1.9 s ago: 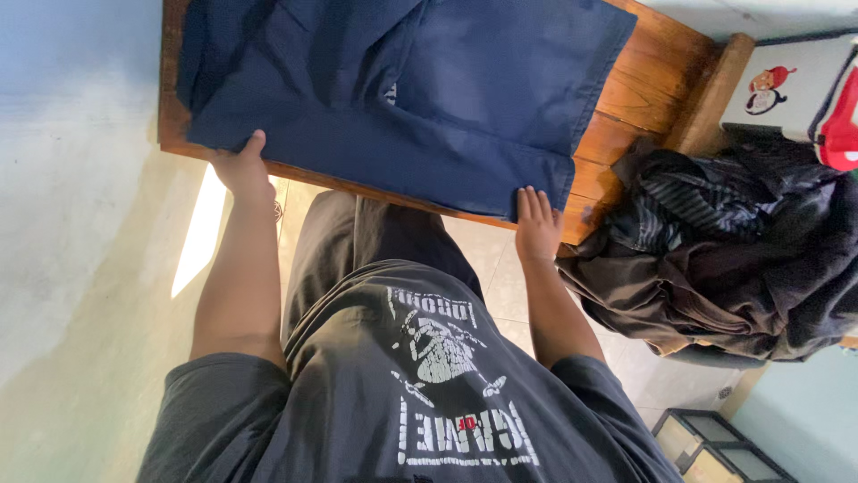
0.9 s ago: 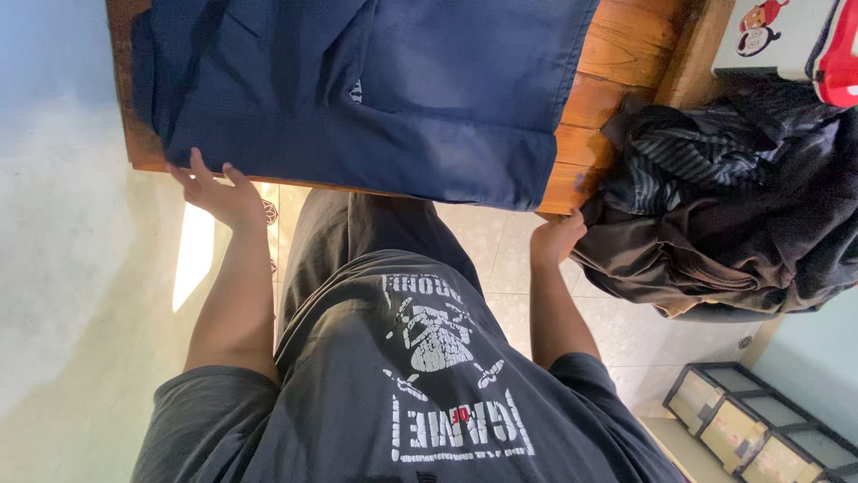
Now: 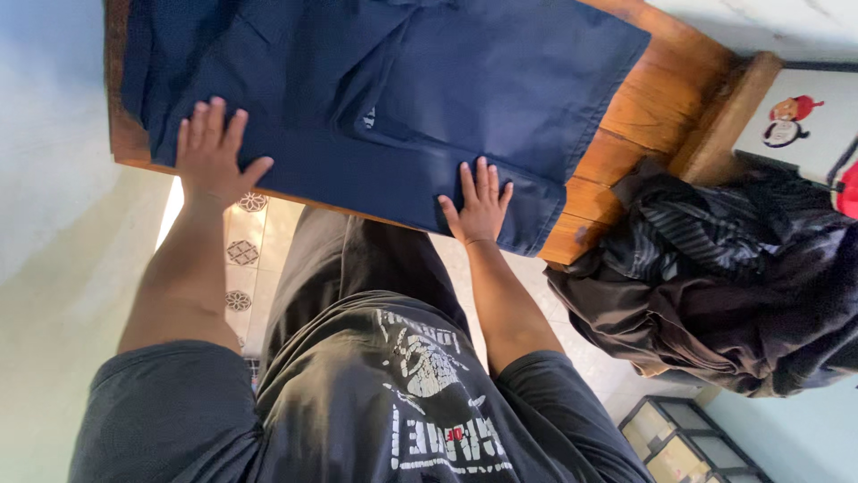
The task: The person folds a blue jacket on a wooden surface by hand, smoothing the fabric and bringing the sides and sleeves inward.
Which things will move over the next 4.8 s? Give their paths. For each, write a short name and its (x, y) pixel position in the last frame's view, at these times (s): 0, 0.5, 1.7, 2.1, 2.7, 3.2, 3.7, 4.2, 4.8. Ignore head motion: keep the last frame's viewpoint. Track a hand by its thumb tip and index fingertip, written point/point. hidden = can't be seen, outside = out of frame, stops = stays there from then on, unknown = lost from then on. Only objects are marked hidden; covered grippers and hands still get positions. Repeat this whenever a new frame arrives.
navy blue jacket: (382, 107) (348, 102) (359, 96) (364, 95) (373, 103) (372, 100) (381, 96) (364, 101) (351, 88)
left hand: (272, 160)/(247, 112) (221, 151)/(191, 105) (282, 99)/(236, 42) (301, 94)/(236, 39) (372, 124)/(339, 67) (239, 112)/(241, 128) (259, 147)/(256, 185) (247, 125)/(247, 100) (273, 158)/(253, 109)
right hand: (441, 197)/(465, 165) (449, 198)/(482, 168) (456, 191)/(483, 162) (456, 193)/(482, 163) (455, 199)/(479, 170) (461, 192)/(483, 163) (465, 183)/(481, 160) (293, 184)/(306, 180) (289, 177)/(275, 142)

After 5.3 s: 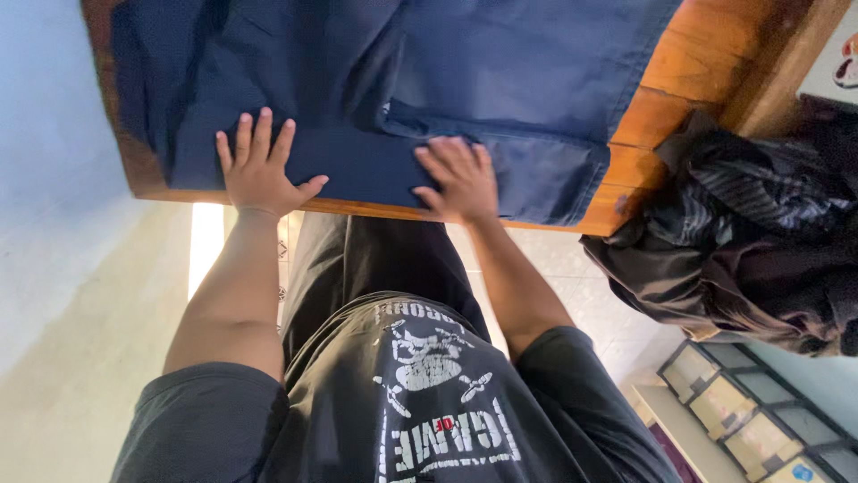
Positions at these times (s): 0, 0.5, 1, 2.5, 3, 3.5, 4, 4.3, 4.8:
navy blue jacket: (389, 97) (387, 100) (390, 113) (391, 60) (375, 51) (325, 20) outside outside (296, 25)
left hand: (323, 177)/(290, 124) (322, 176)/(288, 128) (328, 174)/(295, 119) (400, 184)/(397, 181) (375, 176)/(368, 186) (265, 121)/(191, 83) (254, 121)/(174, 64) (247, 105)/(183, 69) (237, 107)/(174, 75)
right hand: (417, 192)/(422, 151) (505, 199)/(537, 162) (512, 188)/(548, 155) (496, 218)/(489, 180) (490, 184)/(492, 173) (413, 176)/(437, 159) (362, 80)/(380, 84) outside (507, 75)/(500, 52)

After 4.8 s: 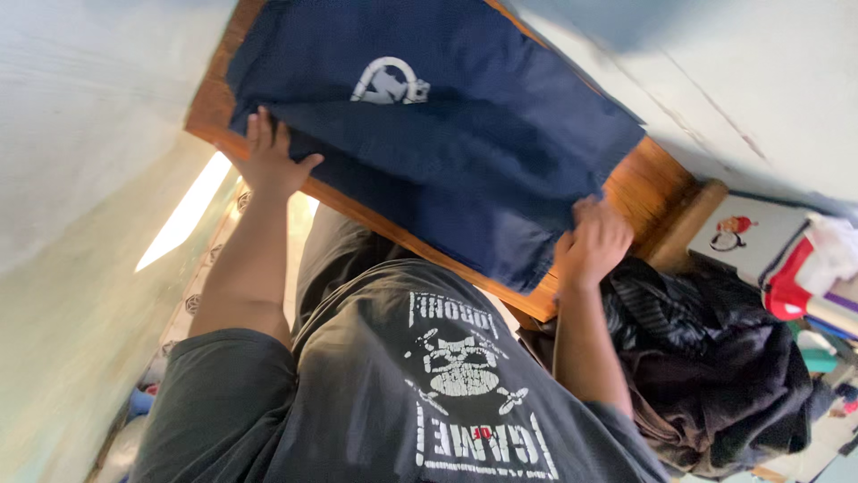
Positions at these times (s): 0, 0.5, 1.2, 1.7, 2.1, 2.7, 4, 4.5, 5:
navy blue jacket: (429, 127) (429, 144) (426, 145) (441, 143) (438, 135) (433, 132) (416, 177) (419, 173) (401, 162)
left hand: (326, 158)/(283, 115) (276, 150)/(265, 117) (276, 145)/(254, 127) (265, 133)/(265, 154) (253, 136)/(255, 146) (243, 131)/(244, 139) (216, 173)/(219, 153) (223, 153)/(218, 155) (304, 194)/(300, 202)
right hand: (584, 219)/(586, 204) (500, 289)/(500, 269) (484, 297)/(499, 271) (449, 139)/(469, 151) (473, 134)/(476, 152) (472, 152)/(485, 153) (523, 301)/(526, 276) (514, 310)/(514, 285) (501, 305)/(509, 275)

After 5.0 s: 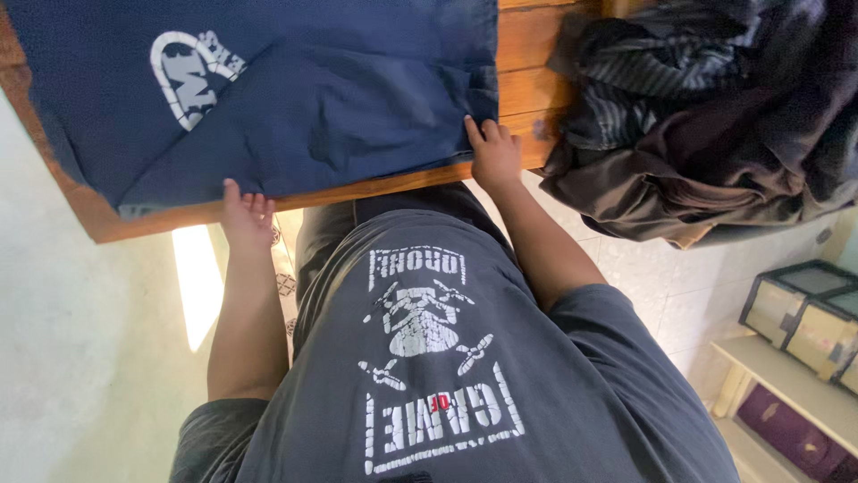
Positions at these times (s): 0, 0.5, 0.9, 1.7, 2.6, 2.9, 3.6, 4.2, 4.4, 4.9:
navy blue jacket: (268, 87) (269, 60) (271, 59) (298, 76) (293, 63) (289, 71) (293, 70) (301, 59) (289, 58) (288, 67)
left hand: (225, 184)/(239, 193) (252, 165)/(278, 174) (255, 155)/(279, 147) (243, 170)/(240, 163) (356, 165)/(328, 99) (357, 167)/(312, 93) (302, 162)/(255, 112) (348, 165)/(328, 105) (345, 181)/(329, 100) (349, 183)/(328, 99)
right hand: (482, 152)/(468, 116) (476, 158)/(462, 117) (477, 158)/(466, 110) (478, 123)/(509, 75) (361, 156)/(350, 92) (396, 158)/(405, 82) (403, 162)/(408, 82) (347, 147)/(325, 104) (358, 157)/(334, 81) (431, 161)/(406, 69)

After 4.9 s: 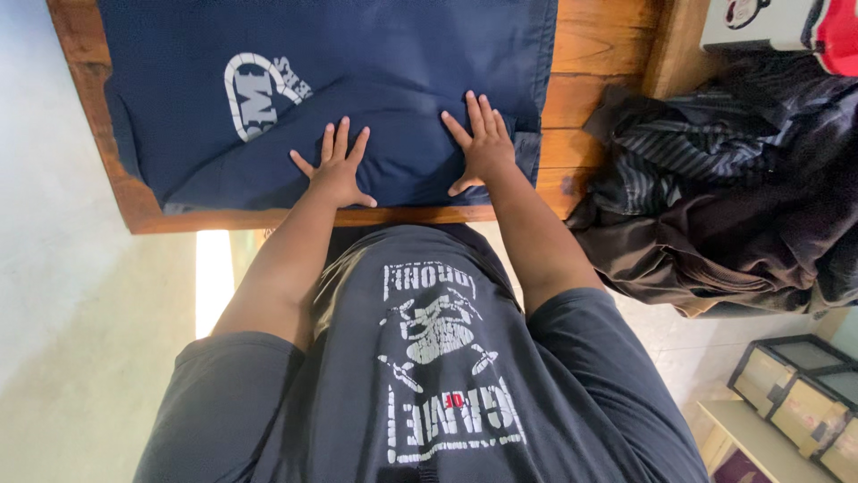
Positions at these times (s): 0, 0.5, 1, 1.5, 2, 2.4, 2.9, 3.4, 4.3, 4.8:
navy blue jacket: (335, 97) (345, 98) (348, 115) (349, 105) (338, 82) (342, 73) (342, 73) (345, 72) (340, 54) (340, 27)
left hand: (374, 208)/(366, 129) (382, 208)/(351, 144) (391, 201)/(357, 143) (381, 196)/(355, 148) (208, 195)/(190, 174) (201, 187)/(190, 178) (201, 190)/(196, 187) (196, 191)/(174, 173) (291, 151)/(275, 148) outside
right hand: (455, 199)/(443, 112) (365, 185)/(352, 136) (466, 193)/(451, 133) (495, 203)/(467, 142) (412, 182)/(408, 156) (441, 178)/(426, 156) (499, 162)/(498, 159) (498, 187)/(496, 156) (481, 181)/(483, 164) outside

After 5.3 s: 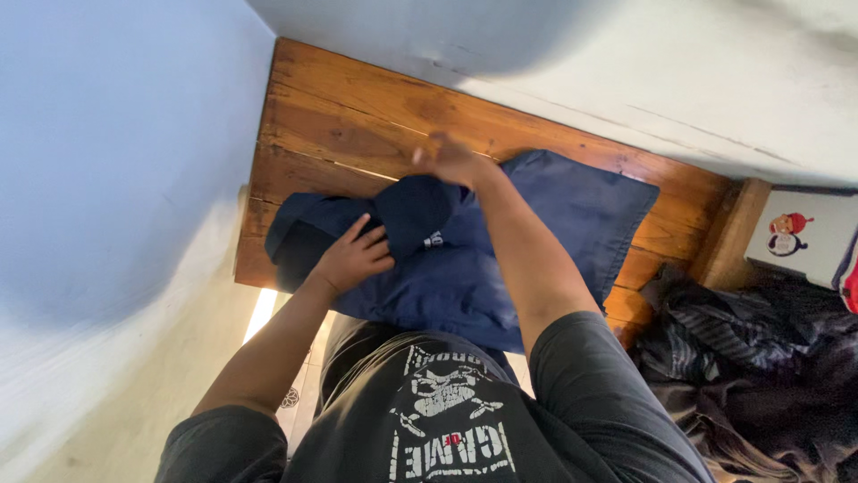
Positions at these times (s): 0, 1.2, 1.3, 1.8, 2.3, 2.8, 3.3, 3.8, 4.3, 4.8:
navy blue jacket: (456, 255) (463, 269) (465, 268) (448, 243) (438, 254) (418, 260) (410, 282) (420, 282) (418, 283) (413, 275)
left hand: (380, 262)/(385, 260) (425, 214)/(409, 200) (427, 216)/(410, 192) (368, 163)/(354, 127) (354, 134)/(354, 105) (267, 159)/(276, 126) (276, 324)/(277, 324) (324, 225)/(313, 245) (307, 185)/(313, 187) (319, 169)/(329, 163)
right hand: (413, 157)/(436, 139) (408, 303)/(394, 277) (416, 312)/(410, 262) (507, 260)/(543, 214) (572, 231)/(597, 186) (596, 235)/(595, 228) (561, 320)/(565, 301) (557, 330)/(563, 309) (545, 337)/(553, 318) (546, 327)/(552, 313)

